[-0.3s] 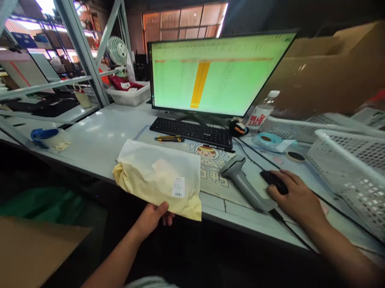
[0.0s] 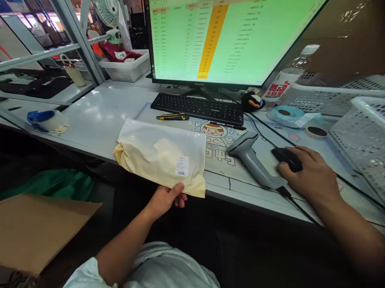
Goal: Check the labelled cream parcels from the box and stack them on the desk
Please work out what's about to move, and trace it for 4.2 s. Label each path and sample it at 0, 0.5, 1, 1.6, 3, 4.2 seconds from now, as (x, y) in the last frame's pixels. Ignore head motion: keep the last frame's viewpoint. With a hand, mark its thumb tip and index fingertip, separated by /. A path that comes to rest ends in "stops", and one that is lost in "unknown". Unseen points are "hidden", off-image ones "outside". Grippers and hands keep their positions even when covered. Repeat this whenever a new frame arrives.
left hand: (185, 182)/(185, 199) (186, 183)/(185, 201) (185, 184)/(183, 204) (182, 183)/(184, 202) (178, 173)/(174, 193) (179, 174)/(180, 187)
right hand: (280, 157)/(285, 147) (280, 157)/(285, 147) (283, 158)/(286, 147) (290, 156)/(293, 145) (289, 155)/(291, 146) (287, 155)/(285, 147)

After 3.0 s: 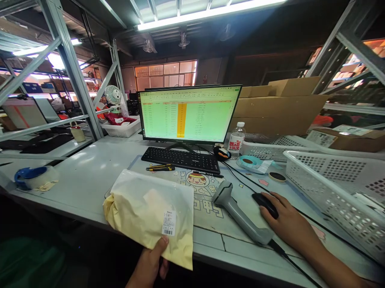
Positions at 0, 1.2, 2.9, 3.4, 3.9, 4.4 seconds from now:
left hand: (167, 233)/(165, 266) (167, 234)/(171, 254) (167, 236)/(166, 270) unknown

